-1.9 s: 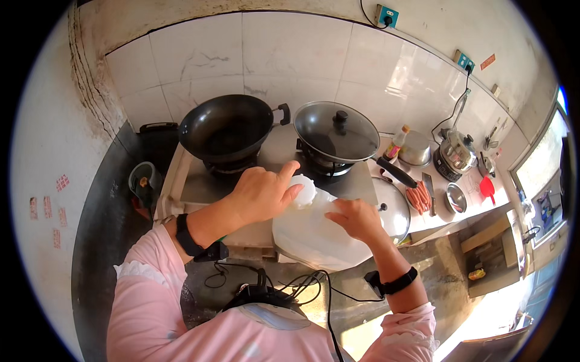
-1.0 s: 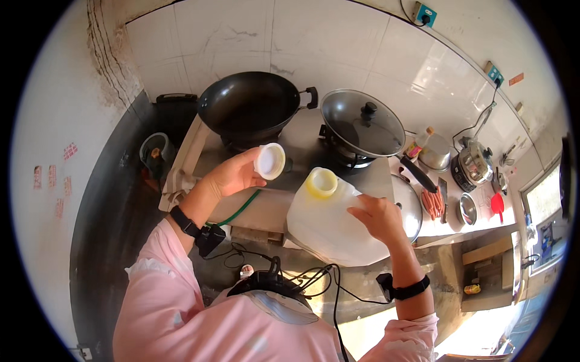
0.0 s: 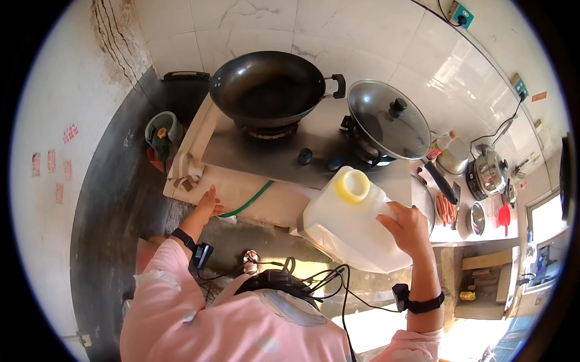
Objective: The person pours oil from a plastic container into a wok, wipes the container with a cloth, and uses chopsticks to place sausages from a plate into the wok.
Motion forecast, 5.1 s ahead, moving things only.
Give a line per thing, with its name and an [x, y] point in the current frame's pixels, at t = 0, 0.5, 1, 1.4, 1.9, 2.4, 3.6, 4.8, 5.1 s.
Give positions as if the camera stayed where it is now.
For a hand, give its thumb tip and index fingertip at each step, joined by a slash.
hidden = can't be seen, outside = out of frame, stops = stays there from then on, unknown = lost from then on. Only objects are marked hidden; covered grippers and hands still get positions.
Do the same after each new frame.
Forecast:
yellowish translucent inner plug: [356, 185] [353, 185] [362, 186] [363, 188] [366, 189] hidden [353, 180] [236, 187] [233, 190]
left hand: [212, 185]/[214, 191] [272, 194]/[274, 185] [344, 193]/[346, 193] [345, 197]/[348, 190] [344, 197]/[347, 191] [349, 192]/[344, 188] [352, 166]/[346, 162] [238, 201]/[236, 197] [297, 237]/[292, 206]

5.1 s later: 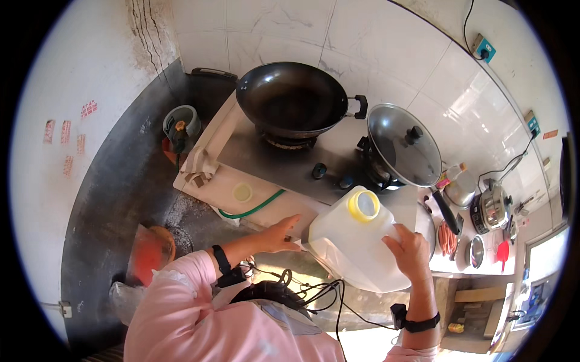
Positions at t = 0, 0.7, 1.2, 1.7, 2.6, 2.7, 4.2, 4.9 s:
large translucent plastic oil jug: [359, 243] [358, 248] [383, 226] [387, 198] [385, 183] [385, 185] [395, 177] [395, 177]
left hand: [299, 247]/[298, 216] [318, 263]/[330, 219] [338, 255]/[352, 213] [345, 237]/[351, 200] [347, 229]/[351, 191] [347, 229]/[351, 191] [361, 233]/[367, 209] [362, 233]/[368, 208]
right hand: [386, 239]/[395, 230] [377, 244]/[390, 214] [395, 193]/[407, 169] [383, 150]/[392, 134] [379, 135]/[386, 119] [380, 137]/[386, 120] [365, 121]/[374, 113] [362, 124]/[372, 115]

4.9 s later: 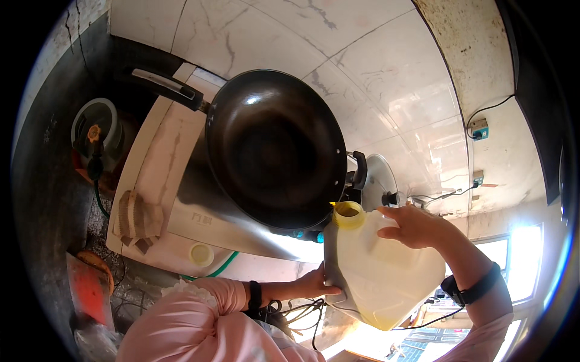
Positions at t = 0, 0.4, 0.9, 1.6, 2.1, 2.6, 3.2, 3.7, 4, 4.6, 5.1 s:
large translucent plastic oil jug: [382, 267] [380, 267] [379, 267] [377, 267] [378, 271] [379, 266] [360, 297] [359, 320] [359, 324] [364, 312] [374, 290]
left hand: [337, 292]/[336, 262] [336, 290]/[339, 267] [337, 291]/[342, 272] [335, 291]/[340, 272] unknown
right hand: [380, 234]/[380, 208] [377, 234]/[378, 208] [376, 233]/[378, 209] [375, 235]/[378, 211] [374, 236]/[377, 212] [386, 241]/[389, 214] [394, 295]/[401, 268] [383, 322]/[390, 301] [379, 322]/[386, 302] [386, 309]/[395, 285] [390, 276]/[394, 251]

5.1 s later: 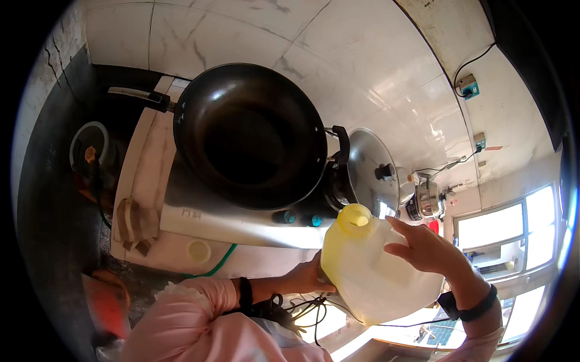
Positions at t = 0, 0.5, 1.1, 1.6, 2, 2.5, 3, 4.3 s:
large translucent plastic oil jug: [378, 269] [377, 251] [362, 263] [363, 302] [362, 309] [358, 310] [356, 304] [378, 248]
left hand: [333, 290]/[332, 252] [335, 278]/[329, 235] [318, 283]/[324, 251] [334, 302]/[343, 282] [335, 309]/[344, 292] [329, 310]/[336, 293] [320, 306]/[322, 270] [337, 275]/[336, 233]
right hand: [388, 250]/[391, 222] [380, 223]/[380, 195] [382, 253]/[388, 221] [379, 316]/[393, 285] [375, 321]/[387, 295] [372, 323]/[381, 297] [377, 315]/[386, 288] [377, 211]/[378, 192]

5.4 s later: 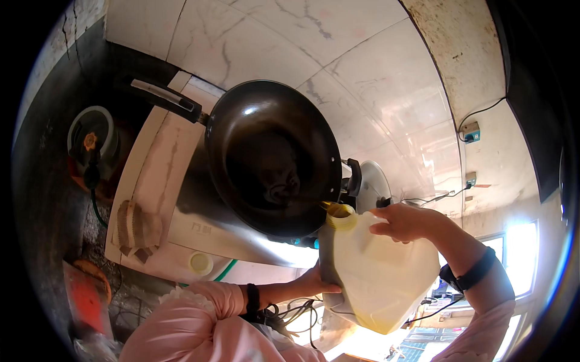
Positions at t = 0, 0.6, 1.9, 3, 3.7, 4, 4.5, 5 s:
large translucent plastic oil jug: [377, 270] [375, 270] [330, 312] [321, 303] [321, 307] [319, 310] [324, 307] [320, 311]
striped beige cloth: [138, 232] [138, 232] [138, 232] [133, 226] [226, 319] [304, 282] [320, 271] [349, 285]
left hand: [339, 289]/[341, 263] [332, 286]/[322, 245] [300, 317]/[289, 286] [133, 234]/[123, 234] [205, 303]/[188, 289] [299, 281]/[290, 269] [316, 276]/[315, 266] [337, 292]/[349, 287]
right hand: [371, 230]/[377, 218] [395, 252]/[397, 227] [356, 316]/[363, 292] [356, 308]/[363, 285] [352, 312]/[360, 290] [350, 315]/[358, 292] stops

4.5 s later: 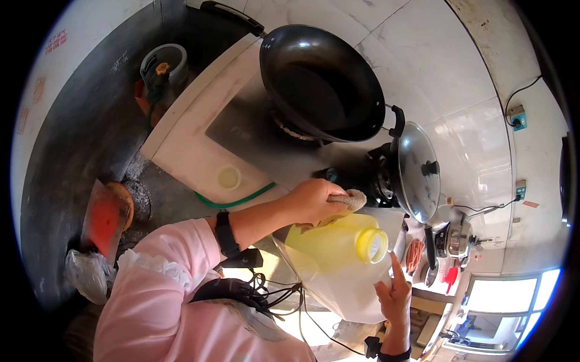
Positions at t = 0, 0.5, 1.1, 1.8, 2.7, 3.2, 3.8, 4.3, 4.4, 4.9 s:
large translucent plastic oil jug: [343, 265] [337, 267] [345, 273] [340, 262] [337, 262] [334, 261] [347, 266] [351, 274] [351, 275] [356, 275]
white screw cap: [228, 177] [228, 177] [228, 177] [228, 177] [228, 177] [227, 178] [318, 214] [385, 244] [384, 253] [388, 247]
yellowish translucent inner plug: [228, 177] [228, 177] [228, 177] [228, 177] [228, 177] [228, 178] [317, 213] hidden hidden hidden
striped beige cloth: [347, 203] [377, 219] [348, 241] [165, 164] [183, 145] stops
left hand: [342, 209]/[344, 201] [362, 226]/[377, 227] [317, 251]/[343, 247] [159, 150]/[165, 140] [163, 137]/[151, 127] [226, 192]/[226, 159] [294, 222]/[320, 177] [350, 254]/[389, 213] [351, 255]/[387, 233] [360, 253]/[382, 219]
right hand: [376, 285]/[392, 257] [372, 286]/[386, 255] [367, 284]/[386, 253] [379, 280]/[391, 252] [378, 286]/[388, 255] [374, 284]/[388, 251] [368, 278]/[386, 249] [367, 272]/[385, 244] stops

